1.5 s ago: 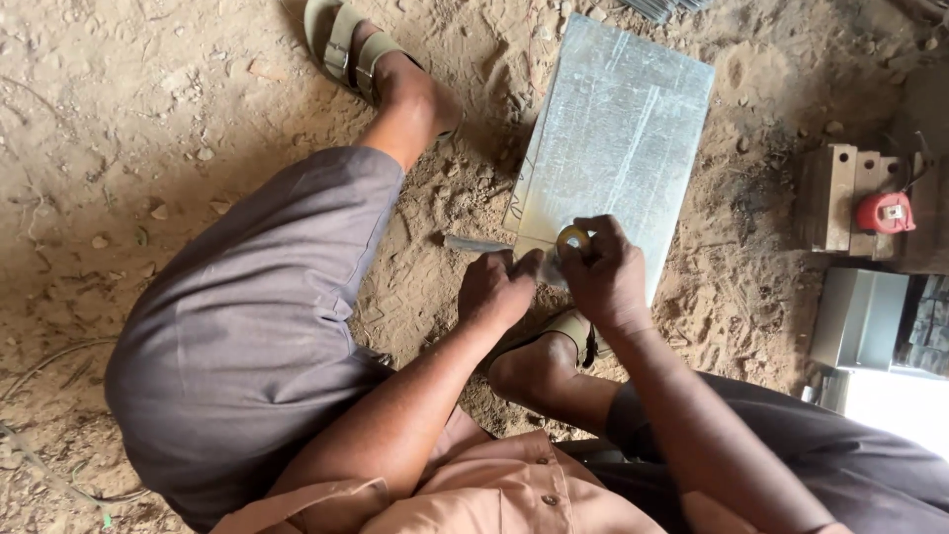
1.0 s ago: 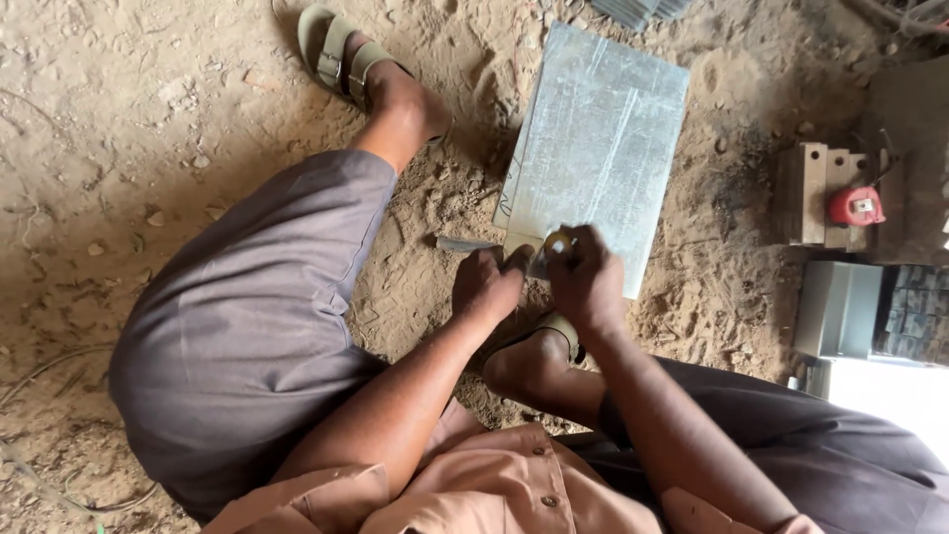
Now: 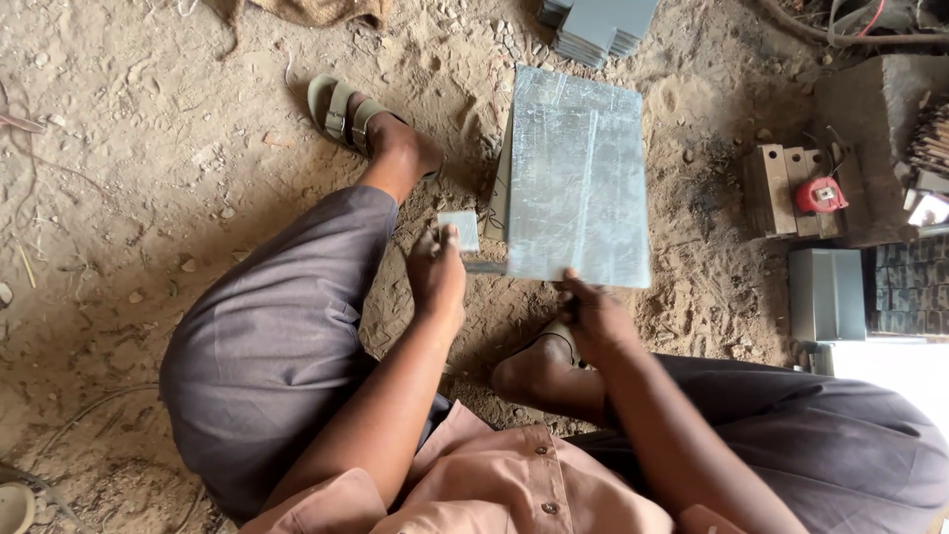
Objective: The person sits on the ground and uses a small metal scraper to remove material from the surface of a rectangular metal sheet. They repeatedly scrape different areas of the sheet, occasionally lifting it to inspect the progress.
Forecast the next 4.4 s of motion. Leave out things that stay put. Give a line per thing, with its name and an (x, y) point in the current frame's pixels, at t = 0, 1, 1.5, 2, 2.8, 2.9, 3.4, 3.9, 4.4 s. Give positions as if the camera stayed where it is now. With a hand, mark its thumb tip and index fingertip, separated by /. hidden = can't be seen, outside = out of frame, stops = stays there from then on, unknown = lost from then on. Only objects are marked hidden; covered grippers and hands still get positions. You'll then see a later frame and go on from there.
rectangular galvanized metal sheet: (578, 178) (575, 203) (577, 203) (574, 202) (574, 203) (574, 204) (562, 203) stops
small square metal piece: (458, 230) (489, 253) (491, 257) (491, 253) (491, 248) (494, 247) (486, 248) (481, 244) (480, 242)
small yellow abrasive disc: hidden hidden hidden hidden hidden (556, 235) (539, 229) (511, 245) (509, 251)
left hand: (446, 229)/(457, 237) (499, 260)/(500, 270) (476, 272)/(475, 262) (476, 264)/(474, 259) (475, 271)/(467, 253) (482, 264)/(471, 256) (489, 242)/(473, 271) (486, 246)/(476, 277) (486, 243)/(464, 260)
right hand: (571, 271)/(566, 280) (510, 280)/(517, 234) (501, 271)/(511, 217) (504, 271)/(510, 227) (522, 257)/(523, 217) (555, 239)/(544, 205) (536, 230)/(543, 230) (504, 248)/(510, 243) (503, 261)/(512, 261)

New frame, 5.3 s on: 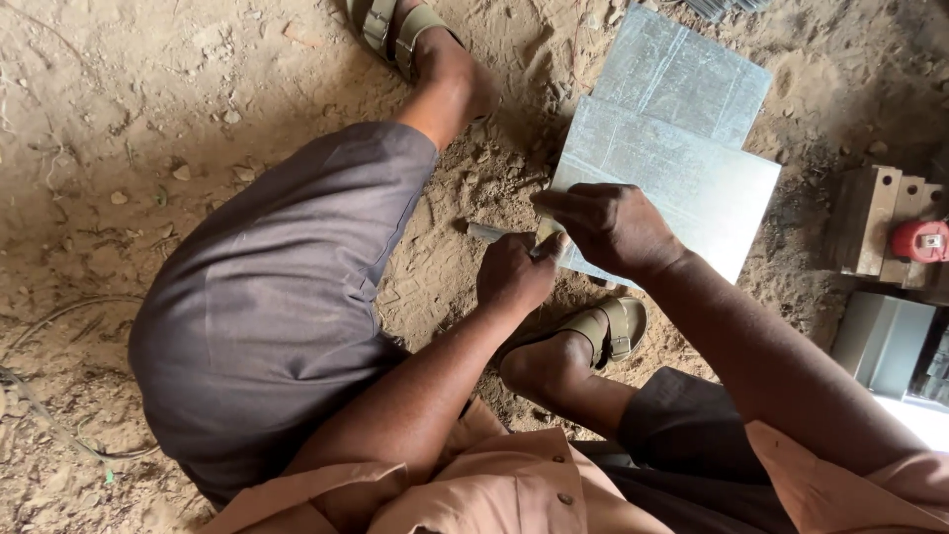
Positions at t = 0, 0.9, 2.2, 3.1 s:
rectangular galvanized metal sheet: (664, 193) (666, 193) (670, 200) (720, 229)
small yellow abrasive disc: (549, 220) (546, 213) (611, 224) hidden
left hand: (562, 233)/(539, 264) (561, 233)/(537, 262) (568, 231)/(545, 264) (577, 247)/(569, 241)
right hand: (559, 211)/(535, 202) (557, 211)/(535, 203) (614, 224)/(597, 214) (836, 252)/(802, 266)

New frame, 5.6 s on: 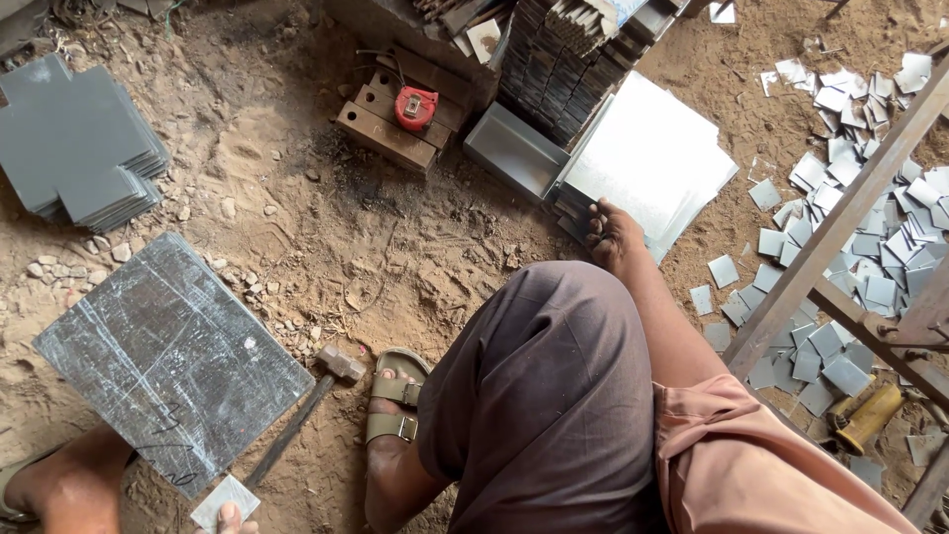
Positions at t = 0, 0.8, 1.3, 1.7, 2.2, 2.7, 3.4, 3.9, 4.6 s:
rectangular galvanized metal sheet: (645, 160) (535, 216) stops
small square metal piece: hidden (199, 531) outside outside (229, 501) (221, 502) (211, 501) (237, 510) (243, 501)
small yellow abrasive disc: hidden hidden hidden hidden hidden hidden (260, 473) (257, 461) (248, 498)
right hand: (604, 197)/(599, 208) (580, 117)/(581, 101) (309, 372)/(304, 377) (317, 508)/(313, 506) (331, 484)/(323, 447) (294, 482)/(306, 452) (265, 491)/(251, 467) (261, 463)/(262, 451) (247, 502)/(259, 478)

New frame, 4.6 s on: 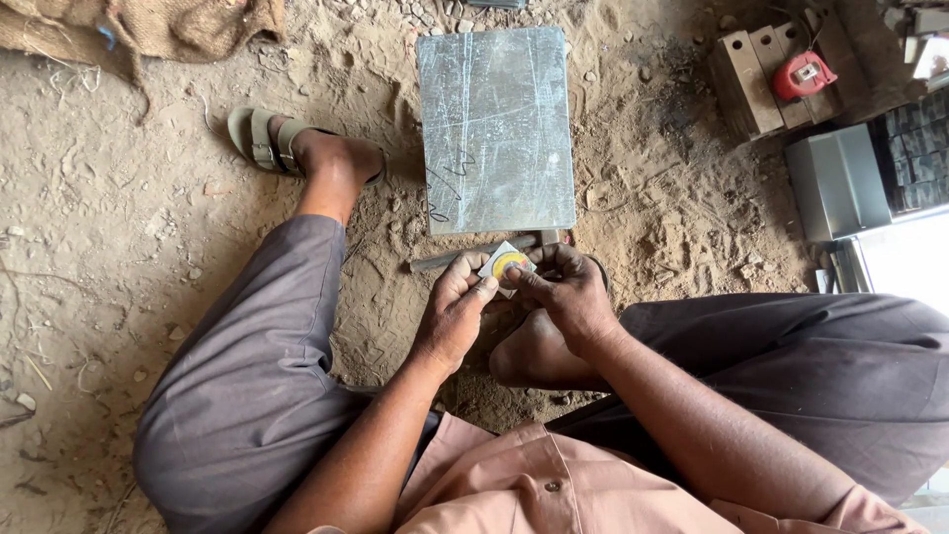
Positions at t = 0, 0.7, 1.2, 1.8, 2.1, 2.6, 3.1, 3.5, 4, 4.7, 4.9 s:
small yellow abrasive disc: (510, 268) (502, 259) (503, 260) (503, 260) (501, 261) (505, 264) (504, 268) (499, 266) (492, 260) (497, 255) (498, 255)
left hand: (493, 279)/(499, 260) (486, 267)/(485, 243) (487, 268)/(487, 247) (485, 268)/(486, 246) (485, 268)/(486, 248) (488, 274)/(489, 255) (486, 277)/(487, 259) (484, 274)/(478, 248) (476, 268)/(473, 249) (480, 275)/(479, 246) (481, 275)/(479, 247)
right hand: (514, 270)/(523, 262) (532, 259)/(524, 267) (528, 261)/(523, 267) (527, 262)/(527, 251) (527, 263)/(521, 253) (529, 267)/(522, 255) (525, 269)/(518, 259) (523, 266)/(530, 241) (524, 264)/(515, 245) (521, 275)/(516, 245) (523, 276)/(516, 247)

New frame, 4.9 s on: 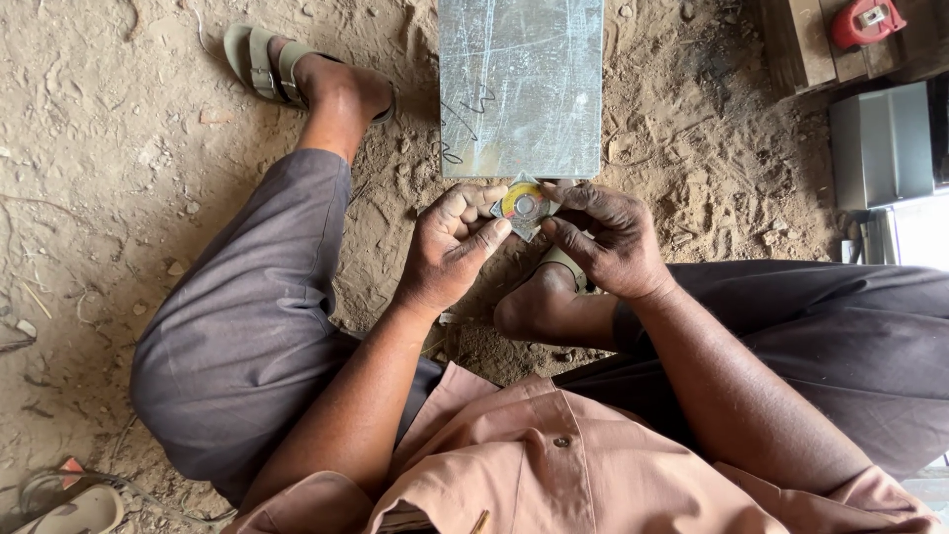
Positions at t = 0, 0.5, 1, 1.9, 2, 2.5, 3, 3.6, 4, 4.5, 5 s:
small square metal piece: (525, 209) (528, 211) (526, 212) (524, 216) (524, 217) (526, 220) (526, 223) (457, 220) (426, 206) (438, 223) (438, 223)
small yellow abrasive disc: (523, 203) (526, 205) (526, 209) (524, 213) (524, 212) (525, 213) (526, 220) (511, 191) (450, 150) (438, 161) (439, 163)
left hand: (503, 225)/(503, 194) (504, 225)/(505, 196) (506, 229)/(507, 199) (505, 231)/(507, 197) (505, 230)/(507, 196) (506, 232)/(506, 196) (506, 237)/(505, 218) (436, 213)/(448, 207) (414, 207)/(422, 182) (417, 211)/(419, 176) (418, 214)/(419, 177)
right hand: (549, 229)/(544, 196) (547, 232)/(546, 196) (550, 231)/(552, 201) (545, 232)/(542, 198) (544, 231)/(542, 198) (543, 230)/(546, 200) (545, 233)/(546, 208) (526, 193)/(526, 191) (460, 145)/(463, 133) (450, 181)/(441, 144) (450, 183)/(444, 145)

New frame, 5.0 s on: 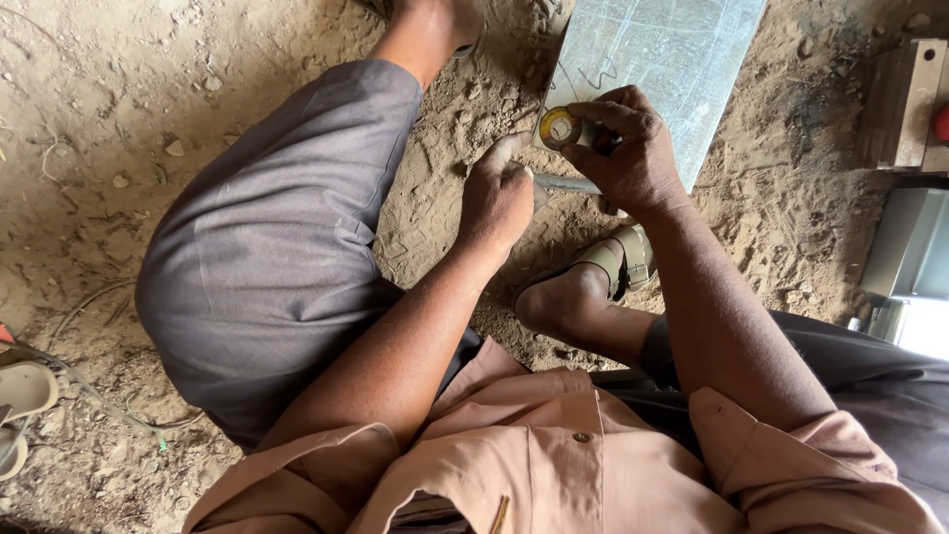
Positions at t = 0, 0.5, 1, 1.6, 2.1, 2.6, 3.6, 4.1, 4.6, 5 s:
small square metal piece: (537, 191) (538, 193) (540, 195) (539, 195) (533, 177) (533, 171) (595, 165) (605, 161) stops
small yellow abrasive disc: (559, 128) (558, 130) (558, 130) (557, 130) (561, 128) (567, 129) (600, 173) (604, 162) (607, 164) (615, 170)
left hand: (522, 176)/(530, 135) (523, 178)/(529, 136) (524, 180)/(529, 138) (524, 181)/(529, 138) (517, 168)/(518, 123) (522, 166)/(519, 124) (582, 167)/(591, 150) (589, 163)/(595, 143) (594, 167)/(595, 149) (598, 171)/(602, 155)
right hand: (563, 153)/(573, 110) (561, 154)/(571, 112) (561, 155)/(571, 113) (562, 156)/(571, 113) (564, 150)/(566, 103) (566, 144)/(568, 112) (611, 174)/(613, 162) (627, 172)/(624, 159) (631, 170)/(627, 159) (623, 174)/(626, 164)

